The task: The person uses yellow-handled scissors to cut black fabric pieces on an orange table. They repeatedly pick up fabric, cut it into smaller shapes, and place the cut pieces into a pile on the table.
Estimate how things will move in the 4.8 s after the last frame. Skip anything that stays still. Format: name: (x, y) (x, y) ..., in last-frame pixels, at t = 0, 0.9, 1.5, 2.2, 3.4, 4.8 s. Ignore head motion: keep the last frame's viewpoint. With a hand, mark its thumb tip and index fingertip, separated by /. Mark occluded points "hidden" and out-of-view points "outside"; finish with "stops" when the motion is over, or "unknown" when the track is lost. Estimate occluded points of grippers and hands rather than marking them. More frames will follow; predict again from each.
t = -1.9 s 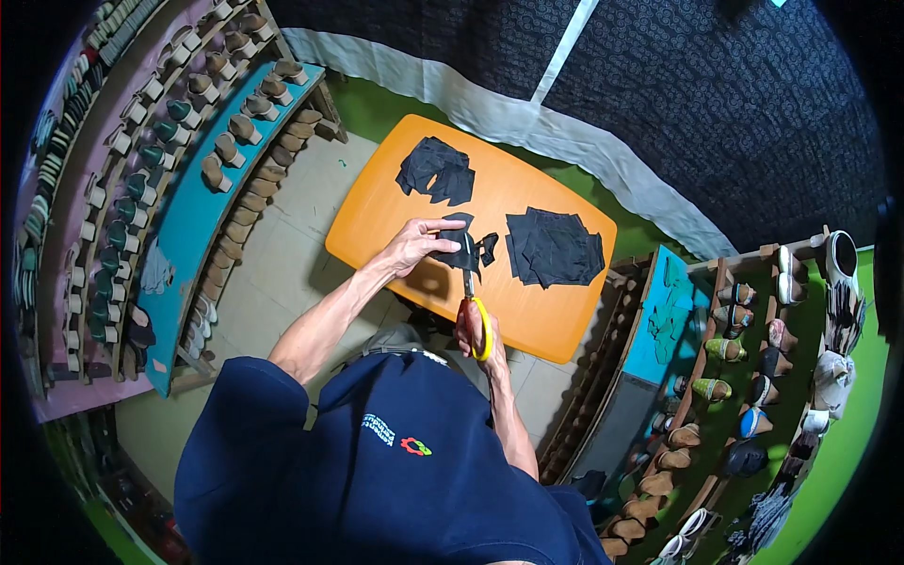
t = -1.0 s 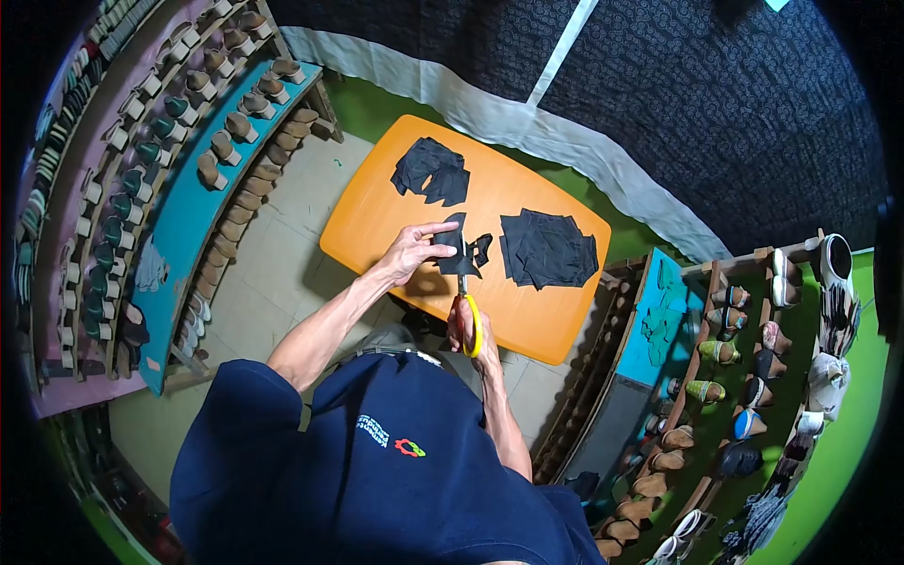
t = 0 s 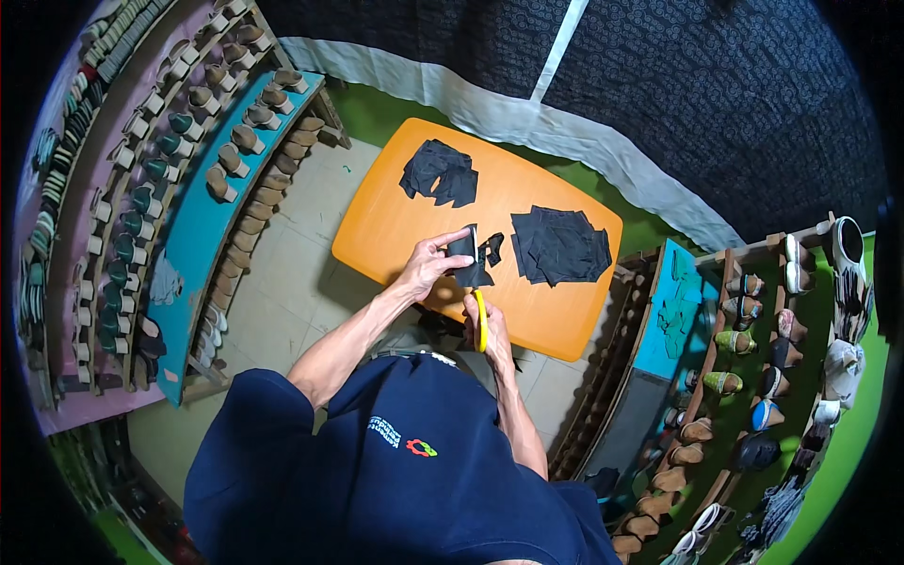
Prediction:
yellow-handled scissors: (477, 292) (473, 296) (486, 306) (490, 263) (530, 348) (579, 376)
black fabric piece: (465, 257) (463, 270) (436, 262) (450, 294) (441, 172) (441, 172)
black fabric scraps: (493, 249) (493, 249) (493, 249) (493, 249) (492, 287) hidden
left hand: (469, 262)/(470, 233) (467, 275)/(467, 243) (433, 273)/(423, 252) (437, 282)/(445, 273) (479, 336)/(491, 310) (536, 258)/(516, 245)
right hand: (467, 295)/(468, 317) (459, 298)/(467, 319) (470, 310)/(468, 327) (465, 293)/(478, 280) (511, 353)/(519, 359) (566, 385)/(571, 386)

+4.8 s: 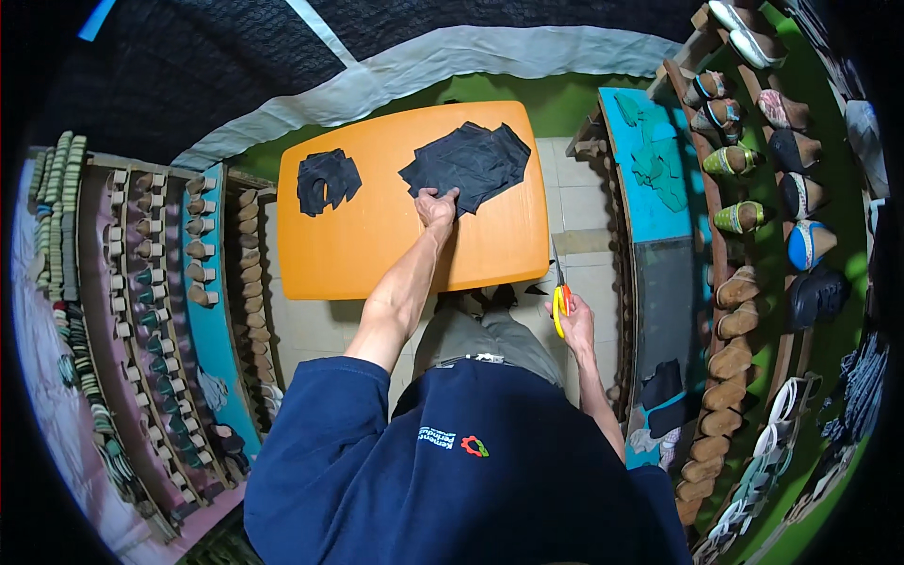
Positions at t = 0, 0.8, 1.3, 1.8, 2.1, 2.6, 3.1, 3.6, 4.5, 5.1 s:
yellow-handled scissors: (561, 287) (517, 285) (428, 291) (397, 277) (380, 250) (393, 245) (406, 249) (407, 255) (403, 251) (399, 253)
black fabric piece: (455, 169) (448, 182) (387, 223) (357, 189) (338, 170) (344, 169) (353, 179) (366, 201) (367, 211) (363, 212)
left hand: (457, 192)/(433, 192) (423, 196)/(419, 199) (378, 250)/(375, 225) (358, 210)/(368, 181) (339, 204)/(349, 164) (349, 209)/(355, 165) (355, 205)/(360, 166) (372, 225)/(377, 185) (369, 224)/(376, 190) (359, 221)/(373, 195)
right hand: (549, 303)/(559, 300) (506, 304)/(519, 298) (418, 308)/(442, 310) (382, 290)/(402, 298) (361, 270)/(389, 275) (377, 266)/(407, 271) (390, 268)/(422, 277) stops

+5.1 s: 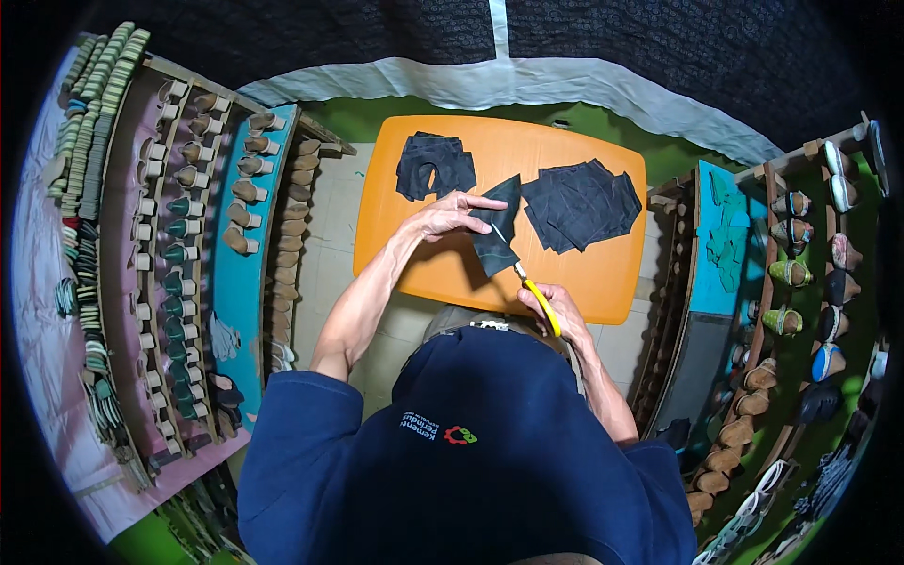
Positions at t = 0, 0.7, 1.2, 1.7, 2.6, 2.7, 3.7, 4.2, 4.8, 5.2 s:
black fabric piece: (496, 225) (503, 236) (506, 231) (507, 226) (509, 221) (510, 221) (512, 216) (511, 214) (512, 217) (504, 226)

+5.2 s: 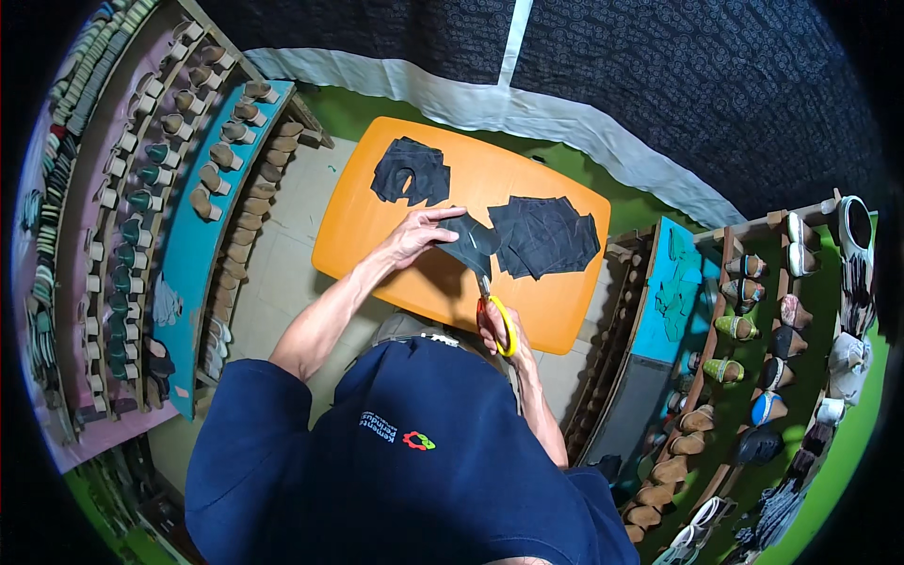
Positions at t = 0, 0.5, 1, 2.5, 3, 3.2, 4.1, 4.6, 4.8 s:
yellow-handled scissors: (487, 295) (484, 295) (487, 292) (481, 289) (480, 291) (480, 289) (467, 291) (461, 303) (452, 309)
black fabric piece: (470, 240) (474, 239) (476, 233) (469, 241) (465, 246) (468, 250) (454, 269) (426, 258) (406, 242)
left hand: (455, 237)/(467, 213) (464, 255)/(480, 227) (471, 251)/(479, 217) (469, 250)/(468, 217) (468, 252)/(465, 220) (471, 256)/(467, 223) (460, 273)/(461, 240) (415, 246)/(415, 225) (383, 225)/(381, 215)
right hand: (486, 301)/(488, 325) (484, 299)/(484, 325) (487, 297)/(488, 323) (473, 297)/(474, 318) (471, 296)/(473, 319) (470, 294)/(472, 317) (456, 292)/(460, 317) (447, 303)/(455, 331) (441, 315)/(450, 343)

